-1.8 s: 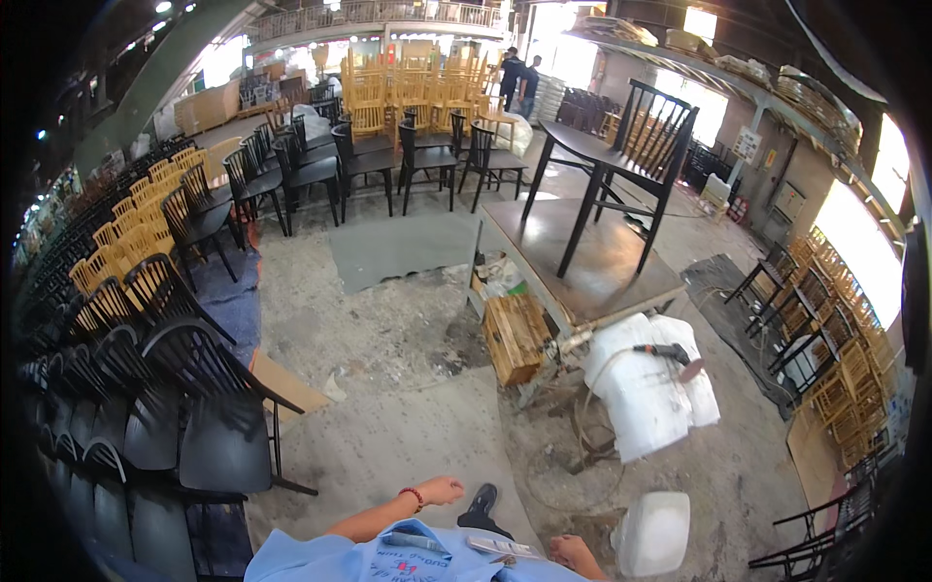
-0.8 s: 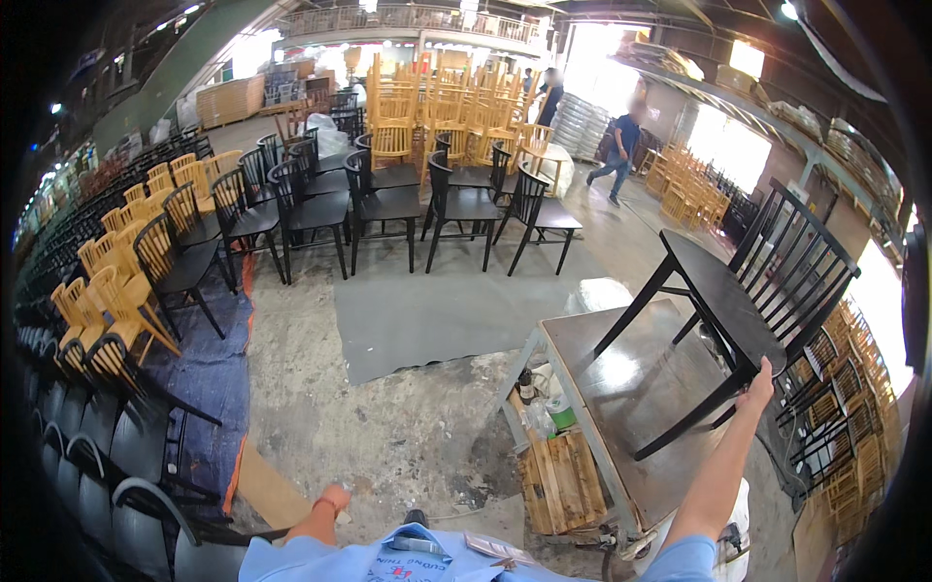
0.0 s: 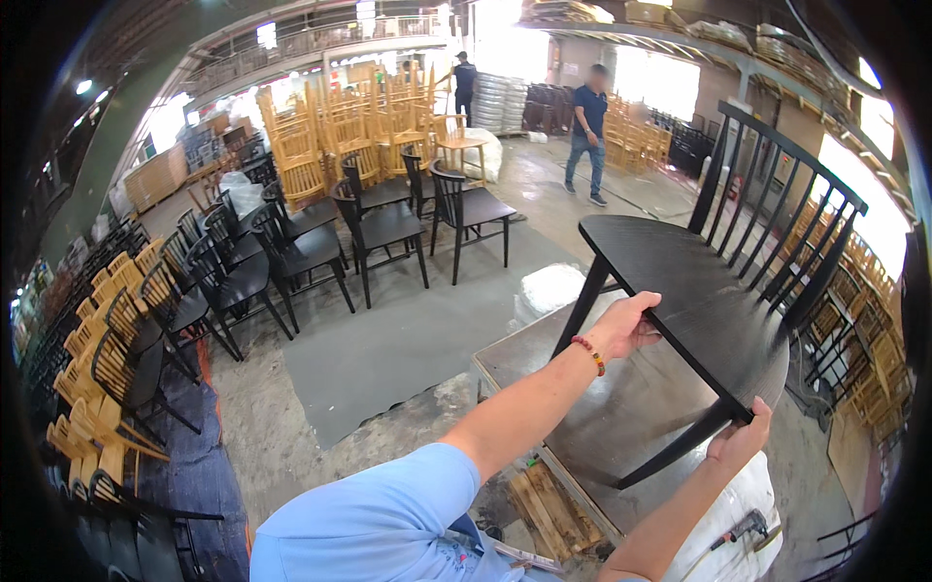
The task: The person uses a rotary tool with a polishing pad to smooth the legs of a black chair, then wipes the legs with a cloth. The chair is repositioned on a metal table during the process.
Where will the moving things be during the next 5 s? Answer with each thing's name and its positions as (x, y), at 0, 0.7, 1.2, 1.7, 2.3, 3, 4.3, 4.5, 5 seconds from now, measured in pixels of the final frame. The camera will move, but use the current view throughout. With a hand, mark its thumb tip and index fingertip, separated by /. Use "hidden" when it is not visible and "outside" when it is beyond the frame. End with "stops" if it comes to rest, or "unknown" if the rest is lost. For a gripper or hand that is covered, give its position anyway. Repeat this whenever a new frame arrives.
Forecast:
black spindle-back wooden chair: (696, 298) (630, 364) (634, 464) outside outside hidden outside stops
left hand: (658, 290)/(663, 301) (537, 430)/(557, 430) (575, 565)/(582, 572) (556, 367)/(590, 388) unknown
right hand: (757, 401)/(753, 395) (776, 436)/(828, 357) unknown

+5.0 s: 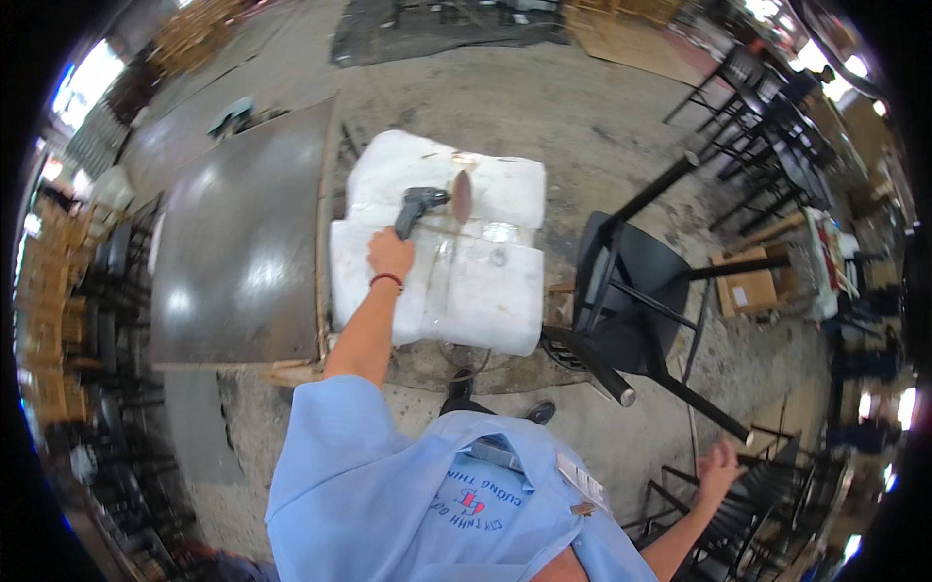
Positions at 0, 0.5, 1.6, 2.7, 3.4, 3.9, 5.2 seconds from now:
pneumatic rotary sander with yellow pad: (422, 201) (430, 201) (724, 472) (696, 420) (694, 407) (732, 423) (789, 434)
left hand: (407, 239)/(393, 233) (423, 222)/(423, 226) (602, 487)/(618, 460) (618, 382)/(619, 367) (614, 384)/(617, 367) (625, 390)/(624, 373) (714, 420)/(719, 408)
right hand: (718, 447)/(723, 438) (656, 489)/(661, 480) (715, 479)/(730, 460) (684, 435)/(715, 406) (683, 424)/(709, 401) (727, 435)/(752, 416) (783, 442)/(797, 423)

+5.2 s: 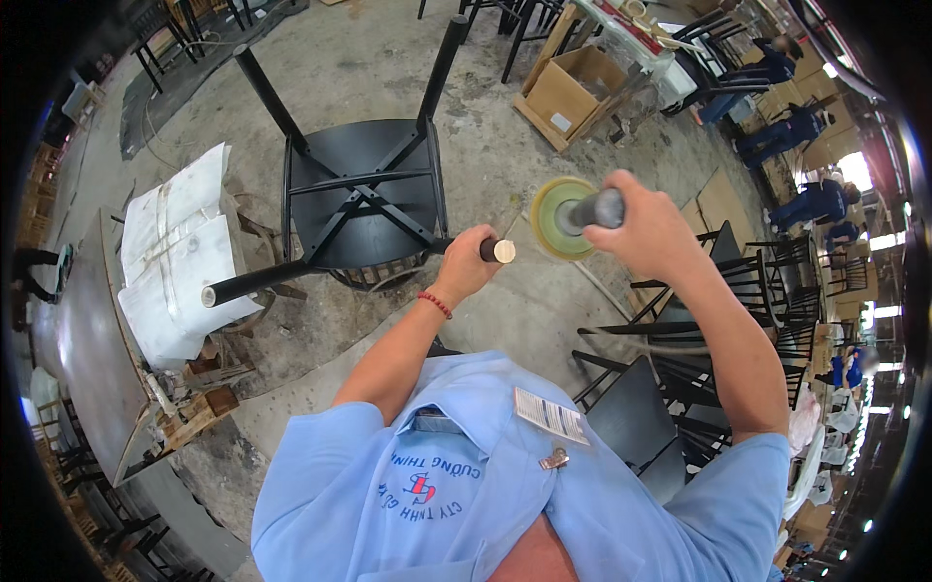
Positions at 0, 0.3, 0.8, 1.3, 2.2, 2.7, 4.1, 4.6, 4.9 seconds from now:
black spindle-back wooden chair: (361, 194) (362, 183) (355, 178) (450, 155) (517, 153) (503, 158) (522, 144) (528, 171) (461, 206)
pneumatic rotary sander with yellow pad: (594, 212) (553, 239) (577, 72) (504, 78) (485, 166) (456, 176) (442, 198) (467, 173) (505, 178)
left hand: (501, 259)/(496, 240) (505, 256)/(498, 240) (528, 249)/(515, 241) (480, 235)/(465, 243) (459, 240)/(435, 260) (456, 244)/(437, 264) (472, 250)/(448, 267) (472, 246)/(443, 260) (477, 240)/(442, 249)
right hand: (594, 231)/(611, 191) (566, 259)/(572, 214) (587, 73)/(586, 58) (521, 84)/(503, 65) (497, 147)/(468, 158) (471, 162)/(434, 171) (467, 184)/(412, 189) (494, 166)/(439, 164) (526, 175)/(481, 161)

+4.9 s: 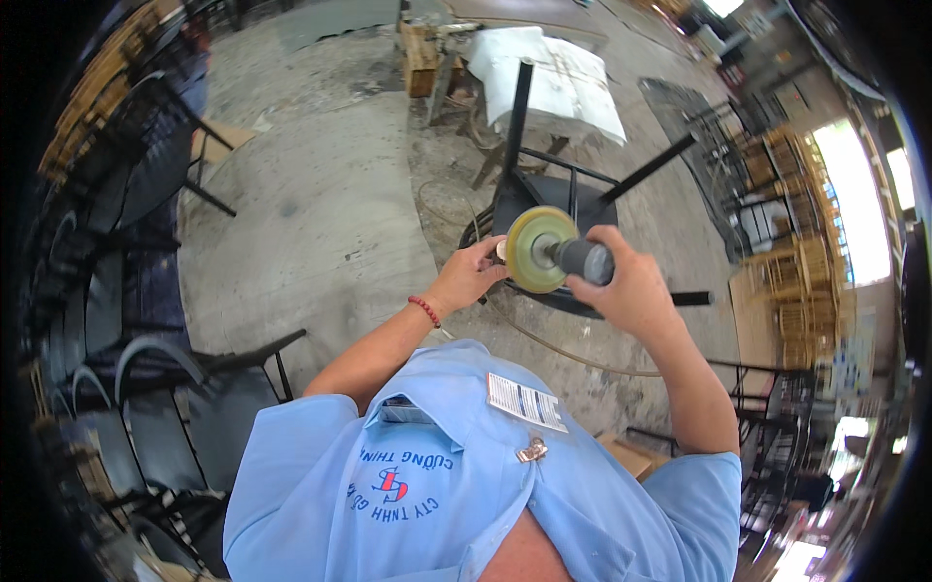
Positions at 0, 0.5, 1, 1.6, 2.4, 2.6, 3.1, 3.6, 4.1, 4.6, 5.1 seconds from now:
black spindle-back wooden chair: (561, 201) (530, 208) (524, 210) (503, 200) (491, 203) (491, 205) (499, 205) (519, 212) (574, 243) (603, 258) (610, 260)
pneumatic rotary sander with yellow pad: (577, 259) (587, 271) (585, 269) (525, 271) (546, 216) (544, 224) (591, 250) (606, 334) (609, 413) (586, 441) (589, 429)
left hand: (510, 270)/(508, 241) (511, 279)/(518, 251) (515, 283)/(524, 256) (516, 276)/(527, 250) (522, 278)/(532, 252) (523, 278)/(531, 253) (517, 281)/(528, 257) (515, 280)/(525, 252) (494, 263)/(506, 242) (493, 243)/(488, 235) (475, 222)/(483, 233)
right hand: (578, 280)/(594, 239) (573, 298)/(603, 262) (569, 296)/(600, 256) (532, 302)/(550, 255) (548, 232)/(567, 194) (544, 229)/(564, 200) (587, 242)/(602, 242) (615, 334)/(621, 322) (616, 414)/(621, 405) (593, 437)/(593, 442) (595, 428)/(597, 431)

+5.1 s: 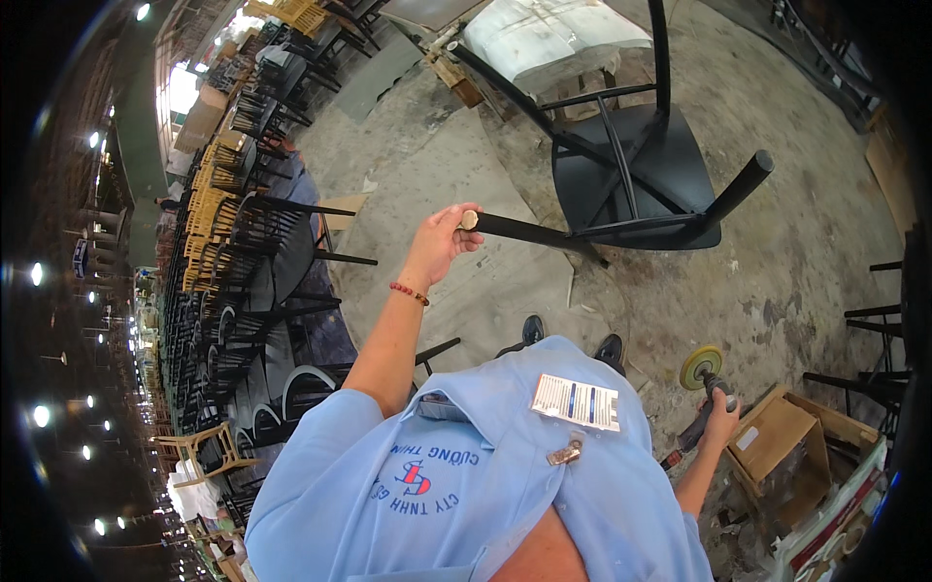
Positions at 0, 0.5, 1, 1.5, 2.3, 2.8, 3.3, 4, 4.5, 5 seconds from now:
pneumatic rotary sander with yellow pad: (715, 387) (772, 370) (812, 180) (837, 162) (831, 161) (832, 166) outside outside outside outside
left hand: (458, 205)/(479, 209) (468, 209)/(480, 211) (489, 204)/(504, 216) (491, 211)/(504, 222) (499, 217)/(512, 226) (507, 226)/(520, 232) (499, 234)/(511, 243) stops
right hand: (718, 385)/(728, 388) (775, 373)/(782, 374) (818, 193)/(833, 167) (828, 160)/(844, 146) (830, 156)/(851, 152) (832, 164)/(858, 163) outside outside outside outside

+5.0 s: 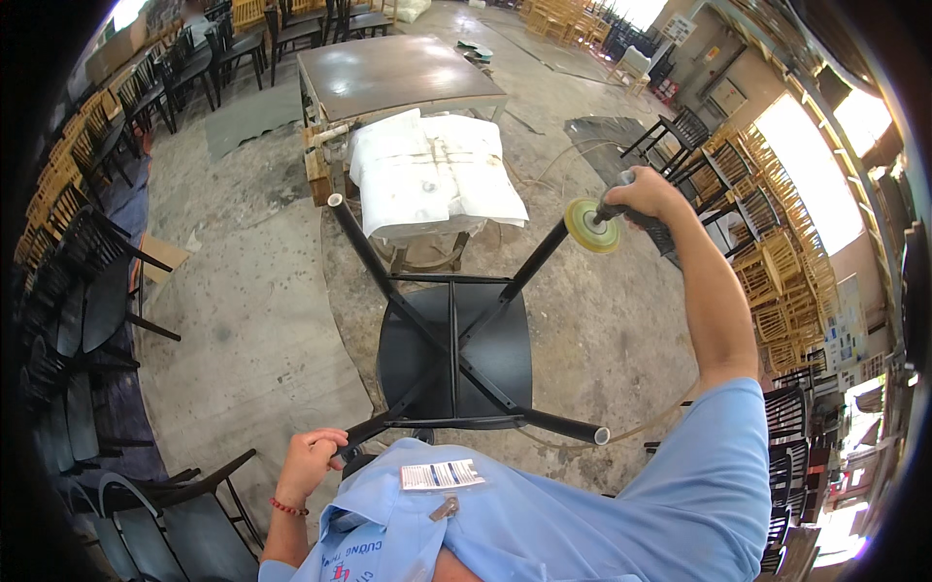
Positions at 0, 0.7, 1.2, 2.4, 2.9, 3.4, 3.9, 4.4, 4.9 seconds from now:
pneumatic rotary sander with yellow pad: (613, 205) (612, 208) (611, 205) (555, 577) (416, 393) (336, 240) (442, 171) (461, 158) (461, 158)
left hand: (331, 442)/(346, 446) (329, 442)/(345, 443) (329, 443)/(345, 445) (214, 416)/(220, 417) (194, 321)/(199, 322) (183, 291)/(180, 288) (254, 189)/(253, 198) (333, 166)/(348, 175) (343, 262)/(359, 269)
right hand: (612, 198)/(625, 189) (610, 201)/(623, 188) (612, 195)/(624, 190) (595, 565)/(571, 553) (340, 450)/(334, 457) (339, 216)/(339, 215) (454, 152)/(471, 170) (319, 263)/(317, 272) (202, 329)/(202, 328)

